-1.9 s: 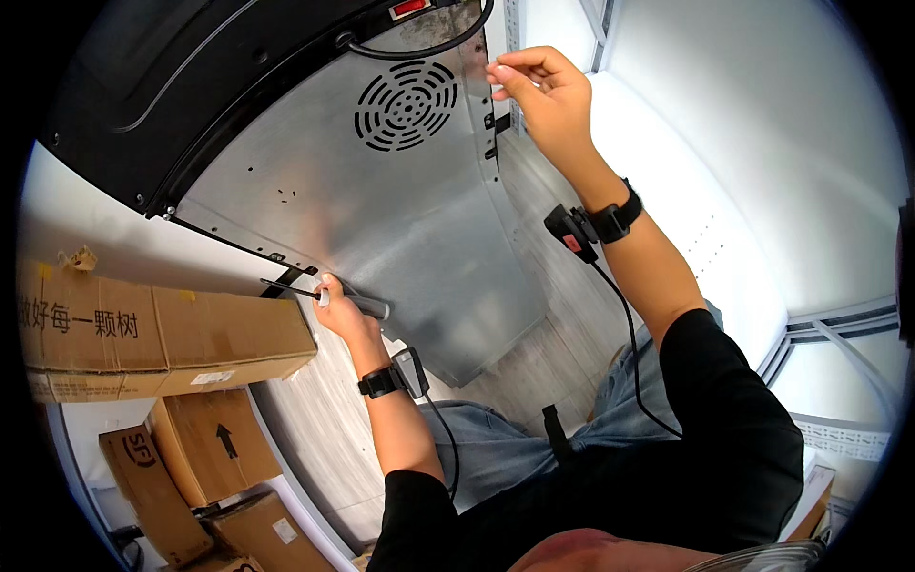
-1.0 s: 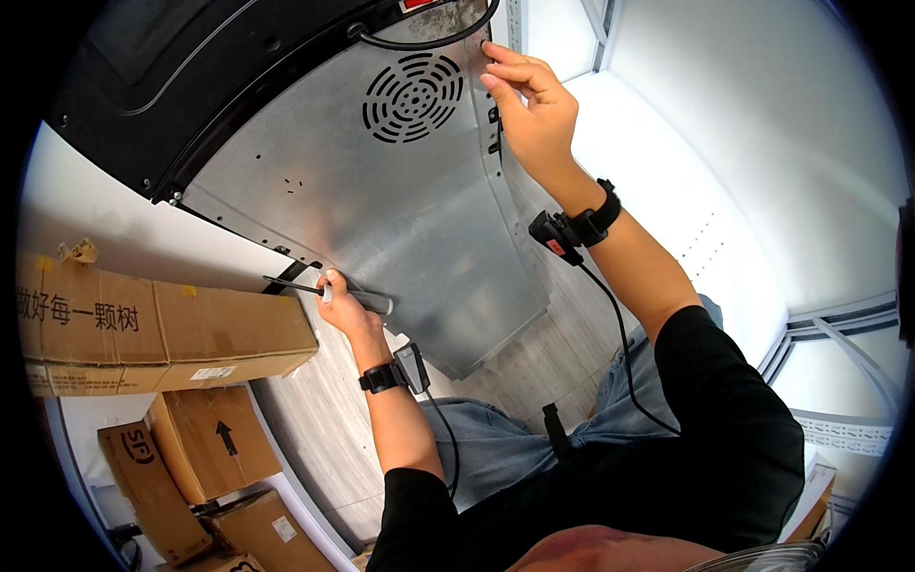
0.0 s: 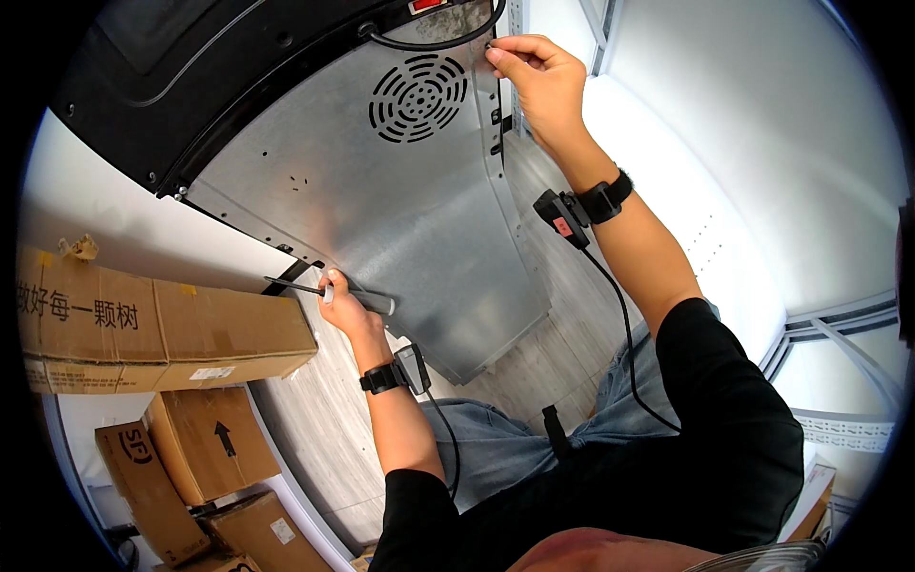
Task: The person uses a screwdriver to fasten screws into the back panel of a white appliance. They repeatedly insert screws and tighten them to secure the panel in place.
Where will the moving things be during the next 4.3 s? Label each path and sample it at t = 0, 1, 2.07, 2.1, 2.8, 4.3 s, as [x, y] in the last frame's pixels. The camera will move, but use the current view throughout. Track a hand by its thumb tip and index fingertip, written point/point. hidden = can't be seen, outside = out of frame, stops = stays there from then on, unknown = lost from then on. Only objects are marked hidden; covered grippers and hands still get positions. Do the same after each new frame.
gray-handled screwdriver: [339, 295] [340, 293] [336, 294] [334, 300] [526, 251] [734, 230]
left hand: [332, 268]/[332, 270] [331, 267]/[331, 273] [337, 276]/[327, 283] [336, 279]/[326, 286] [540, 241]/[537, 244] [699, 209]/[696, 208]
right hand: [492, 54]/[492, 47] [485, 48]/[496, 43] [483, 53]/[496, 48] [481, 55]/[495, 49] [562, 240]/[561, 218] [732, 238]/[729, 239]

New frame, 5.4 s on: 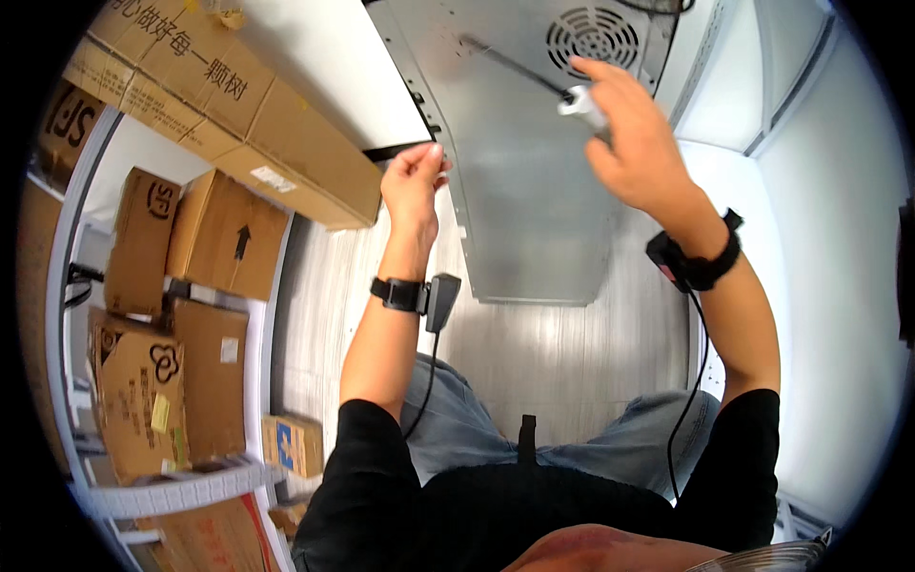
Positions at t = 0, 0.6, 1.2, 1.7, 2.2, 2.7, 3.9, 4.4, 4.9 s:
gray-handled screwdriver: [580, 104] [481, 70] [483, 66] [477, 68] [482, 59] [482, 50] [480, 51] [475, 49] [471, 50]
small metal screw: [440, 146] [473, 181] [464, 170] [461, 171] [455, 168] [417, 116] [400, 38] stops
left hand: [436, 150]/[434, 149] [469, 180]/[468, 184] [460, 172]/[461, 176] [458, 173]/[459, 177] [454, 169]/[456, 173] [416, 120]/[410, 116] [395, 38]/[387, 43] [398, 37]/[386, 43] [398, 36]/[387, 35]
right hand: [605, 128]/[592, 100] [515, 79]/[506, 74] [515, 76]/[503, 68] [510, 77]/[500, 70] [514, 75]/[499, 56] [515, 64]/[499, 43] [515, 60]/[500, 48] stops

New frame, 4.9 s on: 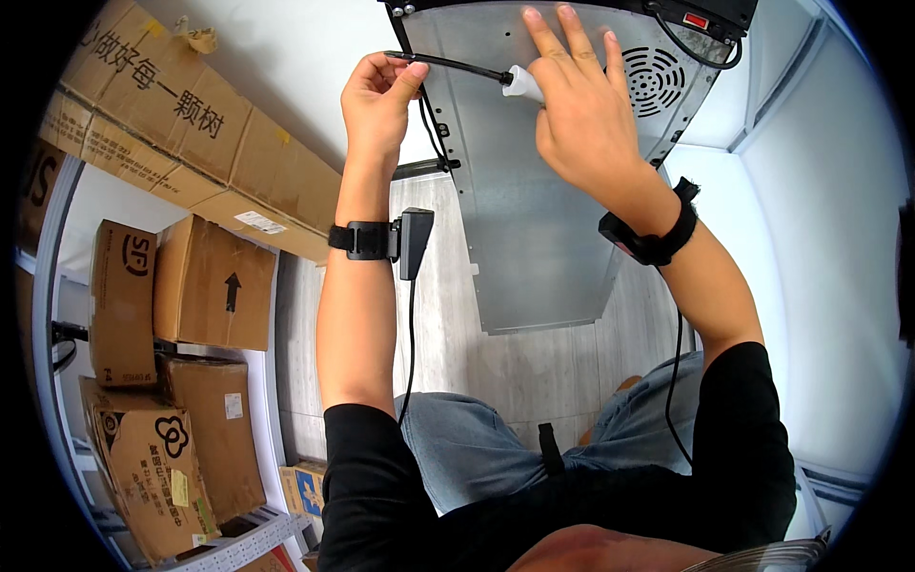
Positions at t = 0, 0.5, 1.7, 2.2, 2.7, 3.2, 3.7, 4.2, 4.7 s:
gray-handled screwdriver: [522, 83] [591, 155] [759, 182] [751, 176] [759, 165] [768, 163] [749, 171] [741, 174] [722, 187]
left hand: [424, 62]/[409, 61] [437, 61]/[406, 46] [712, 99]/[715, 101] [703, 97]/[710, 101] [703, 95]/[712, 107] [705, 96]/[715, 106] [695, 97]/[708, 106] [691, 90]/[711, 102] [659, 95]/[684, 109]
right hand: [562, 95]/[548, 79] [607, 190]/[601, 160] [756, 236]/[778, 219] [755, 222]/[772, 211] [758, 230]/[795, 206] [778, 218]/[814, 215] [768, 225]/[789, 218] [761, 230]/[765, 220] [750, 252]/[755, 237]

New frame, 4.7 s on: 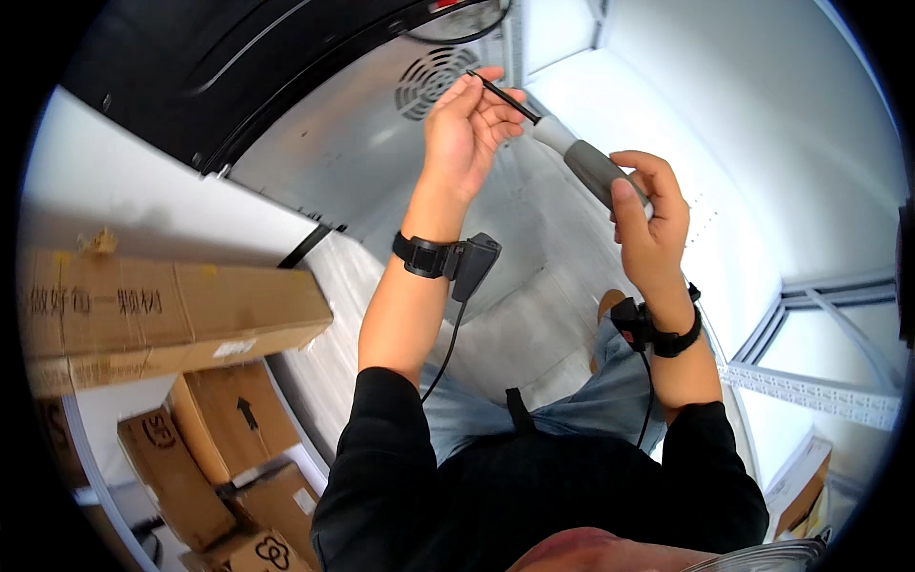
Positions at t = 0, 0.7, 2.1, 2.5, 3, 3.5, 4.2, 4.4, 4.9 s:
gray-handled screwdriver: [558, 137] [321, 270] [314, 266] [302, 272] [310, 261] [315, 265] [340, 268] [422, 242] [672, 193]
left hand: [468, 79]/[499, 73] [281, 198]/[298, 171] [282, 193]/[296, 171] [281, 192]/[293, 192] [282, 188]/[298, 180] [280, 189]/[300, 167] [286, 193]/[307, 184] [339, 192]/[365, 187] [592, 177]/[604, 185]
right hand: [613, 182]/[615, 162] [370, 336]/[359, 309] [349, 337]/[353, 296] [349, 343]/[327, 287] [344, 332]/[345, 265] [353, 328]/[347, 272] [385, 328]/[378, 275] [470, 283]/[462, 240] [697, 207]/[688, 202]

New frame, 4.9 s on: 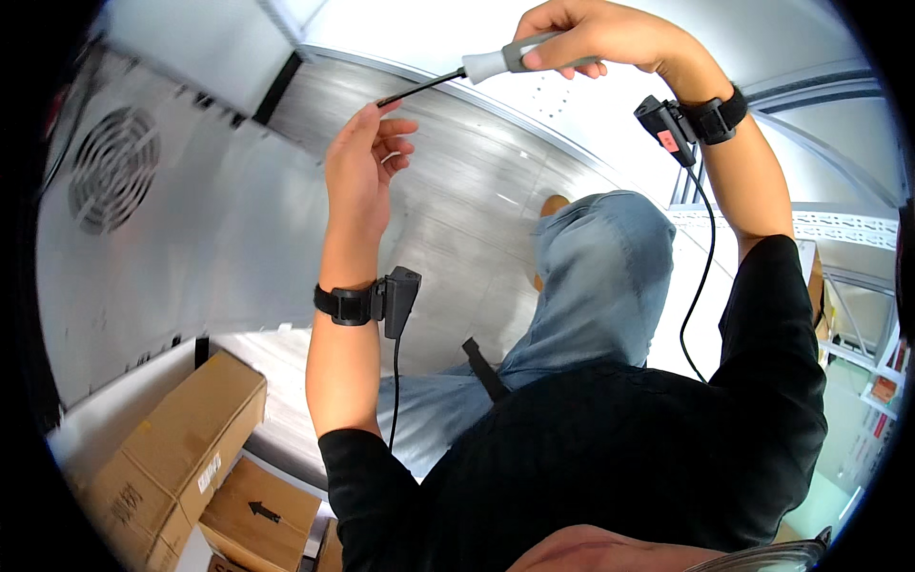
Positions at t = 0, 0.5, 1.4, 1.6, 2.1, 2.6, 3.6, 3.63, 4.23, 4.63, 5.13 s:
gray-handled screwdriver: [489, 64] [595, 87] [587, 95] [558, 77] [450, 77] [379, 89] [293, 75] [290, 76] [276, 103] [277, 101] [283, 96]
small metal screw: hidden [533, 51] [544, 51] [496, 38] [367, 78] [295, 128] [205, 107] [206, 104] [197, 92] [201, 89] [185, 69]
left hand: [371, 106]/[398, 104] [537, 74]/[532, 71] [541, 52]/[538, 56] [487, 37]/[490, 42] [355, 86]/[364, 84] [288, 137]/[298, 133] [201, 113]/[218, 103] [200, 112]/[218, 103] [198, 104]/[211, 93] [202, 101]/[213, 92] [220, 95]/[236, 76]
right hand: [535, 64]/[521, 64] [612, 98]/[606, 100] [599, 107]/[594, 103] [576, 90]/[567, 78] [480, 81]/[462, 72] [413, 82]/[388, 75] [360, 89]/[336, 47] [356, 95]/[329, 52] [348, 147]/[307, 105] [347, 143]/[305, 107] [349, 142]/[317, 94]

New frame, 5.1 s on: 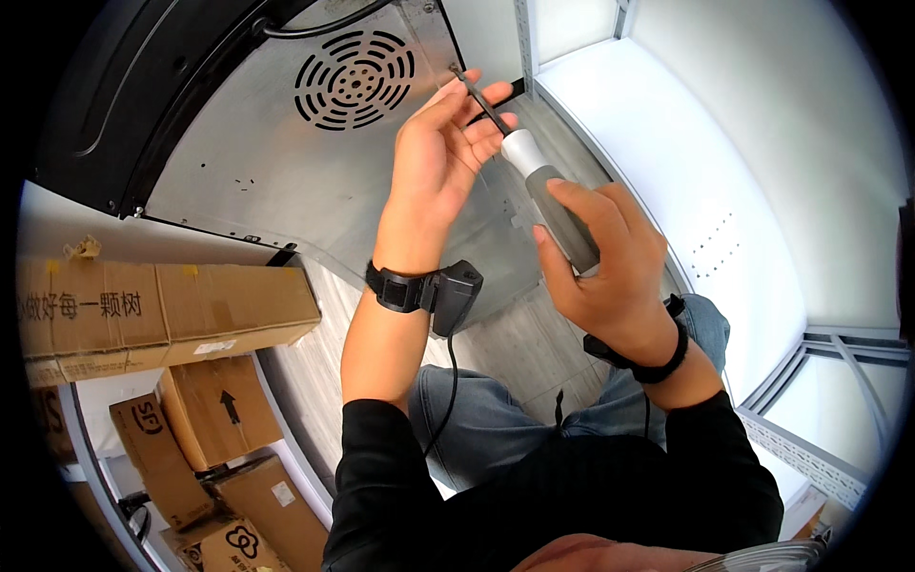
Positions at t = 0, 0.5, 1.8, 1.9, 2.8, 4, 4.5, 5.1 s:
gray-handled screwdriver: [526, 156] [521, 156] [539, 170] [538, 172] [561, 164] [746, 203] [757, 268] [752, 276]
small metal screw: [453, 67] [451, 72] [471, 72] [469, 70] [486, 72] hidden hidden hidden
left hand: [459, 89]/[480, 78] [473, 85]/[490, 82] [502, 85]/[518, 102] [503, 88]/[517, 103] [483, 79]/[526, 77] [684, 158]/[691, 168] [725, 233]/[722, 224] [732, 224]/[727, 222]
right hand: [553, 232]/[558, 186] [561, 252]/[572, 219] [556, 248]/[593, 188] [557, 247]/[591, 186] [618, 202]/[571, 188] [769, 227]/[760, 214] [760, 281]/[756, 277] [755, 290]/[753, 283]

